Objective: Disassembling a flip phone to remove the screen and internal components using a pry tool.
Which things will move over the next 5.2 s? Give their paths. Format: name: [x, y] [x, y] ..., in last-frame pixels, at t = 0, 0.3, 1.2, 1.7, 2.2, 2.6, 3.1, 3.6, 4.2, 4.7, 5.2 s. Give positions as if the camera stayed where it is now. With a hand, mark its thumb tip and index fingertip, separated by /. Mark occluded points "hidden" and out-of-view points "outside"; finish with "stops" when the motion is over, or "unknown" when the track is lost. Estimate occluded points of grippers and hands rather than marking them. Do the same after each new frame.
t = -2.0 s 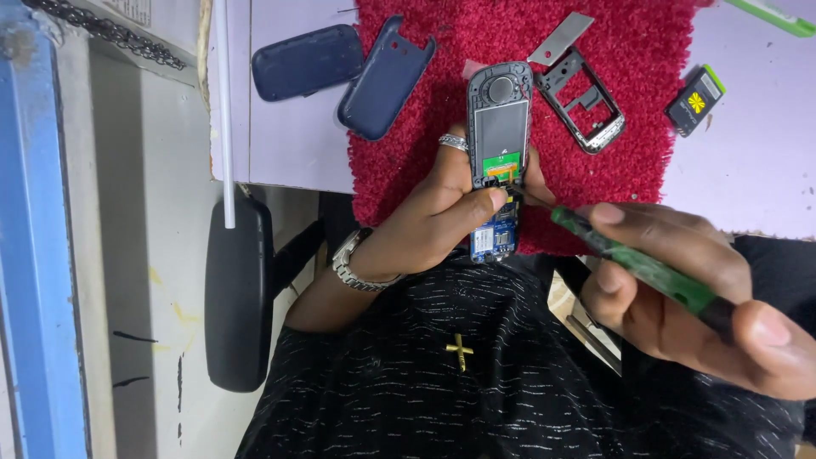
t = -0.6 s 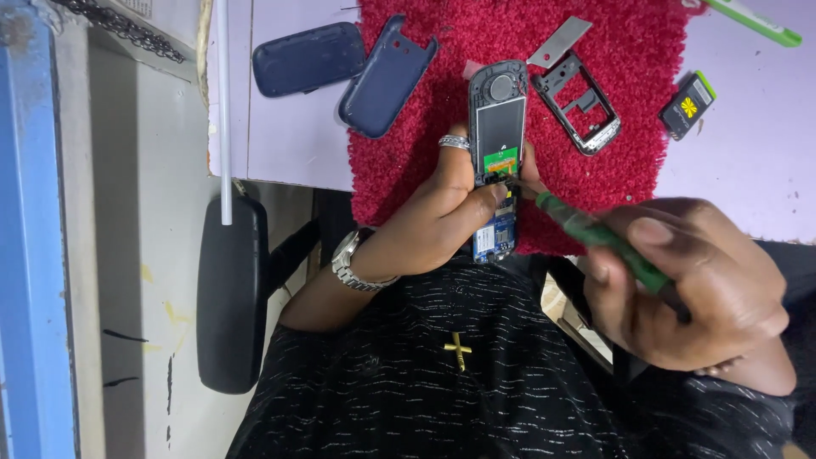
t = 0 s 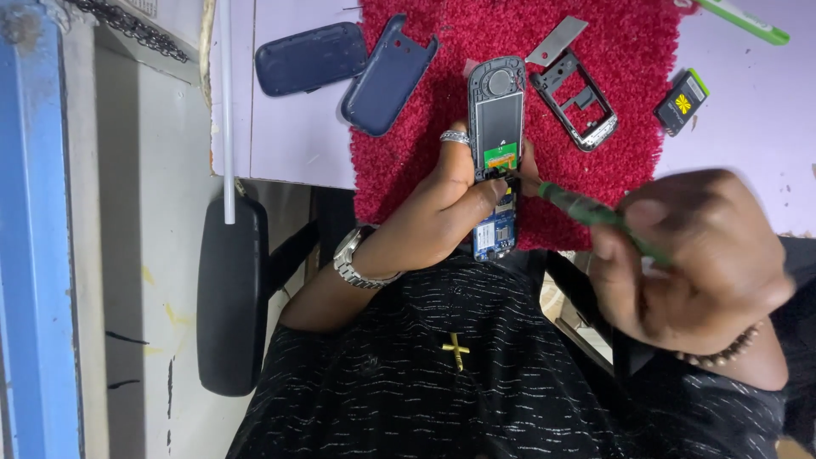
green-handled screwdriver: [597, 217] [618, 215] [612, 223] [611, 221] [743, 128] [631, 163] [611, 173] [603, 170] [605, 156] [569, 143] [569, 143]
small round speaker with wire: [498, 83] [501, 84] [497, 81] [496, 82] [495, 79] [490, 78] [493, 88] [479, 79] [491, 89] [499, 98] [498, 102]
left hand: [504, 181]/[506, 130] [502, 182]/[511, 128] [501, 181]/[525, 154] [501, 182]/[522, 150] [505, 180]/[525, 144] [503, 176]/[524, 148] [503, 189]/[526, 141] [491, 185]/[520, 142] [495, 185]/[522, 142] [494, 186]/[517, 143] [490, 189]/[501, 140]
right hand: [608, 229]/[627, 228] [617, 220]/[639, 215] [587, 248]/[649, 250] [618, 229]/[653, 234] [765, 123]/[770, 118] [634, 176]/[658, 163] [612, 190]/[636, 179] [612, 191]/[633, 170] [612, 169]/[648, 141] [537, 179]/[571, 149] [491, 188]/[533, 156]

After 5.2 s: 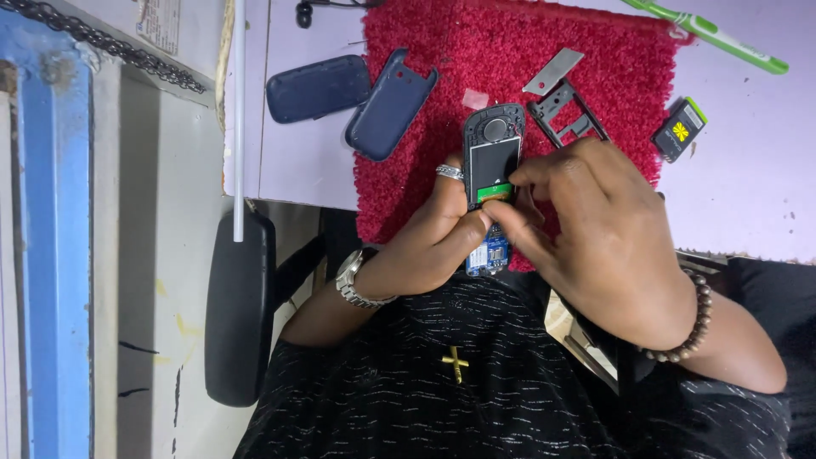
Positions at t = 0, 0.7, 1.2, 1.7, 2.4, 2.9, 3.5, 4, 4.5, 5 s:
small LCD screen: [493, 166] [494, 180] [487, 180] [484, 185] [484, 187] [483, 183] [481, 178] [479, 180] [489, 236] [499, 263]
left hand: [486, 212]/[498, 164] [483, 216]/[496, 180] [485, 217]/[508, 165] [487, 242]/[507, 171] [493, 238]/[504, 157] [491, 234]/[490, 148] [497, 232]/[514, 161] [474, 202]/[518, 172] [416, 199]/[504, 159] [417, 221]/[510, 155]
right hand: [485, 212]/[526, 182] [503, 236]/[525, 218] [508, 228]/[523, 215] [509, 229]/[516, 220] [509, 243]/[524, 227] [499, 190]/[510, 158] [503, 162]/[510, 169] [506, 165]/[510, 168] [521, 254]/[525, 245] [534, 274]/[538, 277]

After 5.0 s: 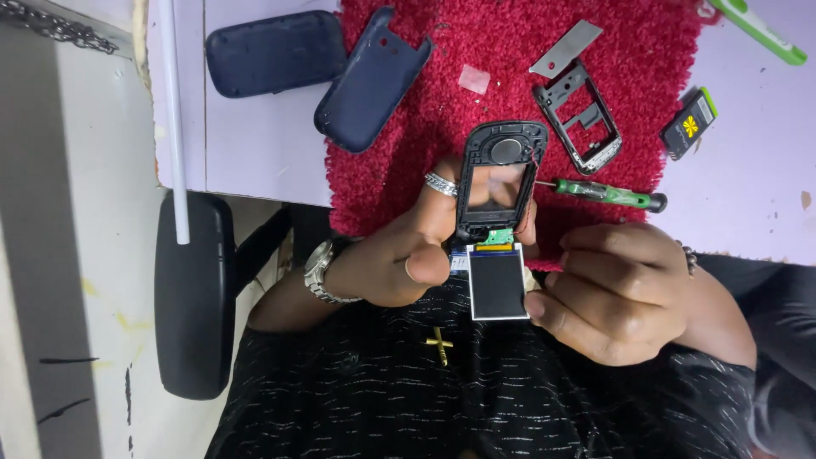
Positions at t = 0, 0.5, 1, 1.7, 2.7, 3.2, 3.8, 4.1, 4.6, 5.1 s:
small LCD screen: [497, 283] [493, 273] [493, 246] [497, 247] [494, 252] stops
small round speaker with wire: [506, 150] [502, 141] [509, 123] [519, 134] [528, 143] [531, 151] [534, 159] [533, 158] [531, 160] [524, 174]
left hand: [420, 266]/[522, 169] [495, 265]/[514, 165] [502, 235]/[506, 155] [507, 239]/[510, 159] [507, 241]/[528, 168] [501, 241]/[520, 159] [503, 243]/[515, 164] [504, 245]/[515, 167] [502, 244]/[516, 170] [500, 243]/[511, 209]
right hand: [535, 297]/[541, 303] [533, 277]/[528, 291] [586, 238]/[571, 221] [525, 198]/[544, 199] [537, 200]/[549, 212] [540, 208]/[551, 221] [536, 231]/[542, 235] [541, 229]/[541, 232] [535, 187]/[575, 174] [549, 176]/[567, 178]

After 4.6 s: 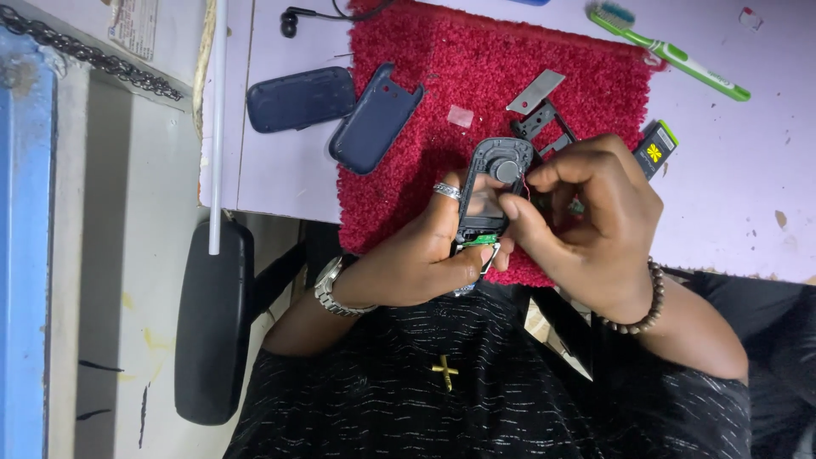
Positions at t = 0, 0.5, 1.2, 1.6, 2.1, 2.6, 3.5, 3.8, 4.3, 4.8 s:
small round speaker with wire: [505, 171] [501, 183] [514, 204] [501, 189] [510, 203] [514, 230] [490, 270] [511, 228] [545, 184] [551, 172]
left hand: [489, 249]/[499, 185] [486, 247]/[493, 216] [491, 244]/[504, 180] [493, 242]/[510, 196] [492, 242]/[504, 179] [490, 243]/[500, 177] [497, 253]/[501, 174] [491, 244]/[503, 183] [494, 246]/[508, 183] [493, 247]/[510, 186]
right hand: [511, 193]/[543, 181] [522, 184]/[537, 185] [531, 210]/[548, 205] [527, 207]/[531, 194] [533, 213]/[569, 204] [536, 236]/[591, 255] [530, 287]/[548, 300] [541, 234]/[557, 240] [555, 190]/[608, 169] [566, 179]/[599, 151]

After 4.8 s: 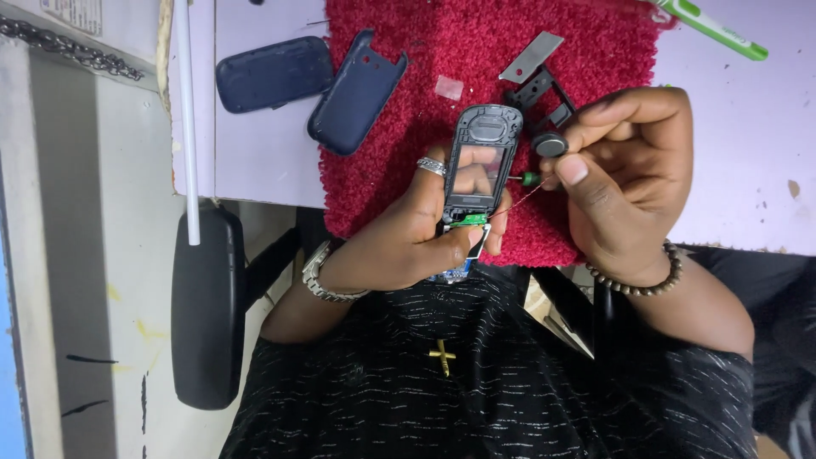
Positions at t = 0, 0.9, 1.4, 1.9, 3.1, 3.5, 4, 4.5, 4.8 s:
small round speaker with wire: [549, 147] [505, 144] [502, 139] [496, 139] [499, 143] [502, 140] [491, 127] [496, 119] [497, 116]
left hand: [485, 231]/[505, 164] [486, 227]/[510, 178] [489, 228]/[513, 168] [488, 232]/[510, 169] [491, 237]/[508, 183] [491, 237]/[508, 179] [489, 229]/[501, 193] [485, 223]/[492, 183] [482, 221]/[493, 179]
right hand: [565, 154]/[602, 122] [522, 150]/[541, 144] [519, 148]/[531, 144] [510, 153]/[519, 146] [508, 144]/[525, 93] [518, 134]/[518, 96] [534, 128]/[536, 99] [517, 204]/[505, 198] [504, 196]/[510, 195]

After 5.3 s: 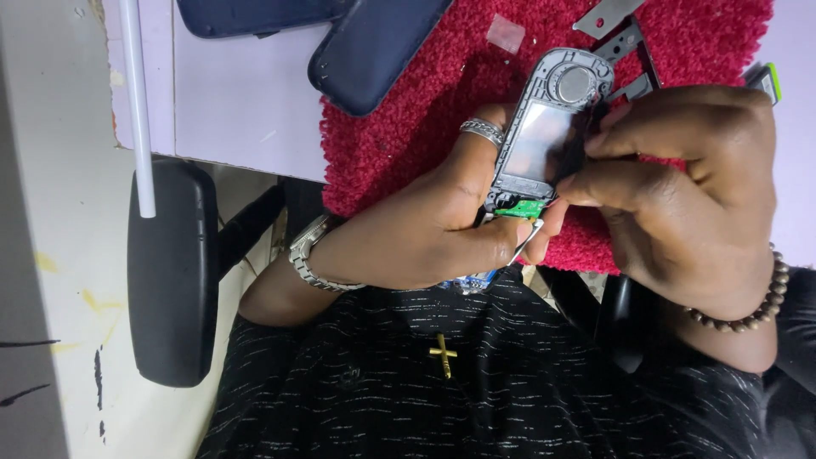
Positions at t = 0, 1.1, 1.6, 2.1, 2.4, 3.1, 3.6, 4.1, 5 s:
partly disassembled flip phone: [525, 182] [526, 195] [526, 197] [542, 198] [546, 212] [472, 343] outside outside outside
small LCD screen: [513, 241] [510, 249] [510, 247] [525, 253] [525, 263] [464, 394] outside outside outside
small round speaker with wire: [574, 84] [576, 85] [578, 88] [594, 85] [614, 94] [499, 242] [516, 441] outside outside
left hand: [527, 224]/[553, 168] [538, 229]/[555, 182] [530, 233]/[577, 155] [556, 235]/[585, 149] [564, 253]/[594, 147] [496, 386]/[519, 283] outside/[533, 428] outside outside
right hand: [554, 179]/[570, 182] [622, 274]/[603, 253] [621, 326]/[621, 321] [683, 285]/[698, 239] [665, 271]/[696, 237] [612, 288]/[691, 261] [582, 286]/[685, 271] [579, 284]/[681, 273] [571, 283]/[676, 273]

